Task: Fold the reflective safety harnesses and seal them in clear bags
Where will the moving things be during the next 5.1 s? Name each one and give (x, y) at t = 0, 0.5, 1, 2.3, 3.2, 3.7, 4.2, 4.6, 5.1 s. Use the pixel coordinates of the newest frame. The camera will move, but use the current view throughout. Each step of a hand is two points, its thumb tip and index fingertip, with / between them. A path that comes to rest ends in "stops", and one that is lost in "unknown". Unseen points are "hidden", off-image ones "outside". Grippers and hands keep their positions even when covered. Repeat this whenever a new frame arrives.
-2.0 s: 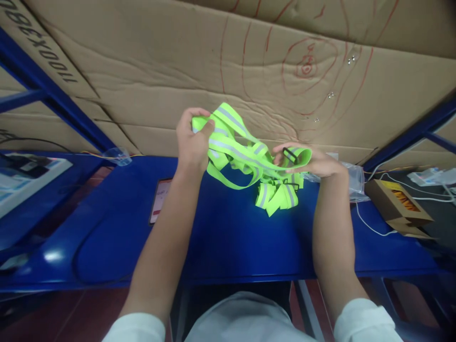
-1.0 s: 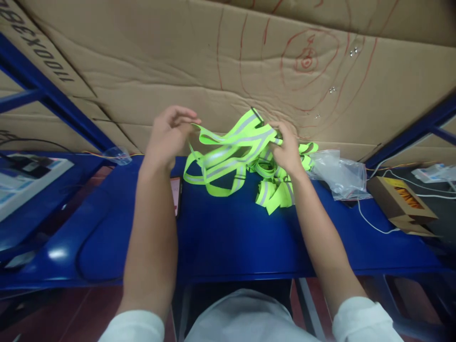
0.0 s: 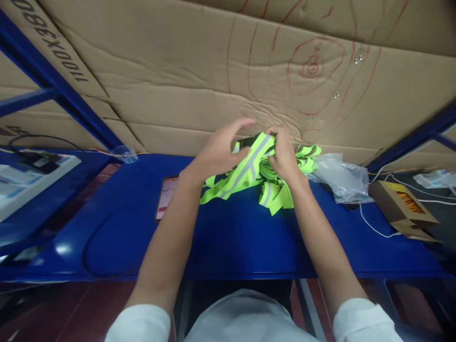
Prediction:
neon yellow reflective safety harness: (242, 168) (232, 166) (241, 181) (253, 186) (254, 179) (234, 183) (235, 174) (266, 180) (264, 185)
left hand: (246, 148)/(253, 123) (244, 149)/(235, 146) (251, 155)/(242, 154) (260, 162)/(261, 146) (251, 160)/(254, 143) unknown
right hand: (274, 154)/(264, 134) (258, 166)/(260, 127) (272, 178)/(264, 163) (266, 144)/(266, 141) (277, 137)/(280, 138) (345, 111)/(340, 105) unknown

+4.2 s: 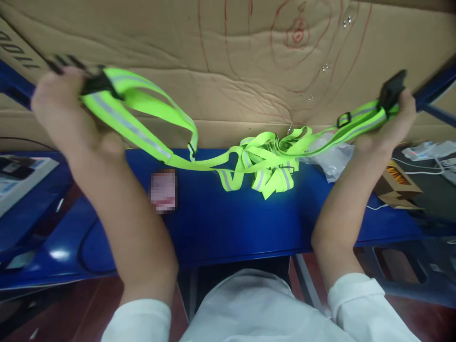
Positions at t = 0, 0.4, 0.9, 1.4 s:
neon yellow reflective safety harness: (224, 161) (255, 165) (253, 170) (242, 156)
left hand: (90, 76)/(78, 88) (249, 124)/(235, 120) (254, 121)/(253, 114) (246, 97)/(228, 107)

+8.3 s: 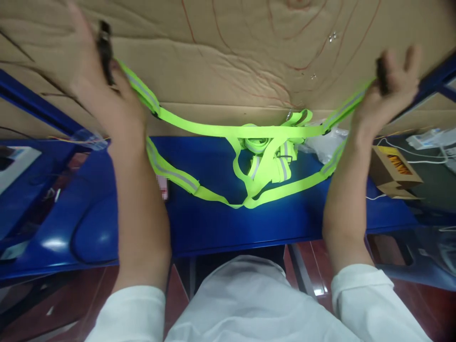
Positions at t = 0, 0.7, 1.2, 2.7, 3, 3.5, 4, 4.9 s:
neon yellow reflective safety harness: (246, 157) (250, 171) (251, 163) (246, 166) (245, 169) (248, 168) (254, 168) (254, 168)
left hand: (111, 69)/(74, 13) (238, 119)/(247, 85) (237, 109)/(235, 70) (252, 119)/(250, 116) (255, 119)/(253, 120) (263, 135)/(261, 113) (273, 156)/(275, 131) (266, 126)/(264, 123)

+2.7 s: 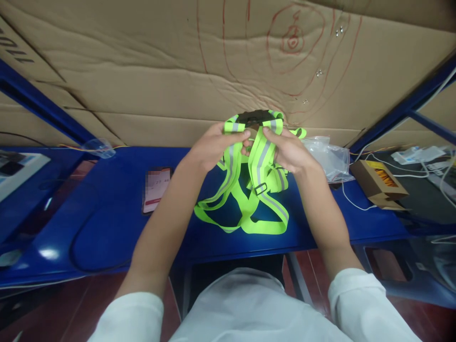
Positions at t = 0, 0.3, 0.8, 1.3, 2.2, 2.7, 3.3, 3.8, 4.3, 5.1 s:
neon yellow reflective safety harness: (248, 176) (247, 178) (249, 178) (254, 178) (255, 177) (260, 174) (262, 182) (266, 185) (251, 190) (263, 185)
left hand: (253, 135)/(252, 133) (256, 136)/(255, 136) (263, 149)/(261, 131) (272, 167)/(273, 146) (266, 142)/(264, 139) (272, 145)/(268, 124) (275, 164)/(275, 147) (283, 181)/(286, 171) (272, 174)/(274, 169) (286, 186)/(289, 183)
right hand: (260, 125)/(253, 131) (256, 135)/(247, 137) (256, 137)/(246, 124) (264, 128)/(260, 129) (258, 137)/(258, 123) (260, 127)/(270, 97) (268, 136)/(263, 138) (277, 124)/(270, 135) (250, 162)/(247, 147) (286, 123)/(275, 147)

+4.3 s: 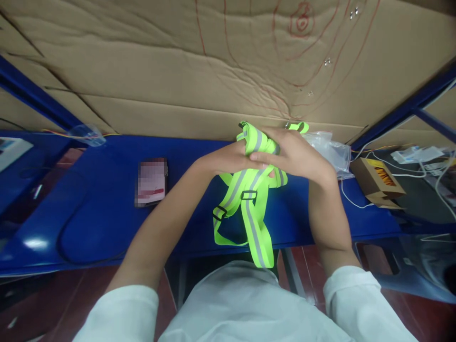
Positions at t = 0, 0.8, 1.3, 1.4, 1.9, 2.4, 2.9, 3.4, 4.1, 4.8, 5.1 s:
neon yellow reflective safety harness: (251, 185) (264, 180) (252, 177) (251, 180) (265, 167) (257, 168) (247, 174) (261, 157) (272, 149) (284, 143) (287, 143)
left hand: (273, 169)/(275, 164) (289, 183)/(291, 179) (278, 168)/(278, 168) (278, 170)/(278, 170) (283, 181)/(293, 170) (279, 177)/(283, 176) (257, 180)/(269, 179) (269, 172)/(279, 157) (266, 147)/(270, 146) (244, 138)/(242, 151) (247, 129)/(242, 148)
right hand: (251, 155)/(248, 139) (292, 114)/(278, 140) (257, 146)/(249, 125) (250, 161)/(244, 130) (276, 124)/(272, 130) (270, 115)/(263, 126) (248, 168)/(239, 135) (267, 129)/(268, 121) (290, 113)/(289, 109) (333, 99)/(311, 96) unknown

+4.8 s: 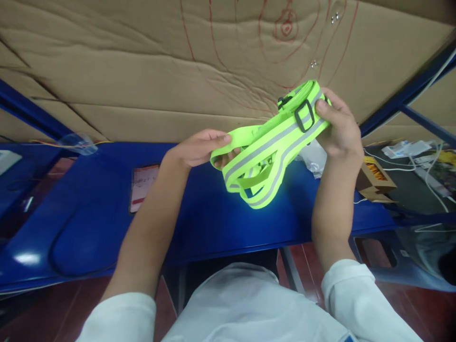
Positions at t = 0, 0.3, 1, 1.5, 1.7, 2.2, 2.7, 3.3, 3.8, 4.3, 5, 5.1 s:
neon yellow reflective safety harness: (274, 144) (278, 144) (265, 152) (269, 152) (271, 151) (256, 159) (249, 159) (265, 151) (262, 147) (275, 125) (275, 127) (270, 128)
left hand: (234, 141)/(234, 154) (238, 132)/(234, 151) (266, 172)/(271, 150) (273, 174)/(284, 161) (279, 178)/(281, 165) (265, 175)/(268, 157) (263, 172)/(264, 162) (275, 177)/(276, 173) (260, 159)/(265, 154) (259, 162)/(257, 138) (258, 161)/(256, 137) (254, 158)/(253, 137)

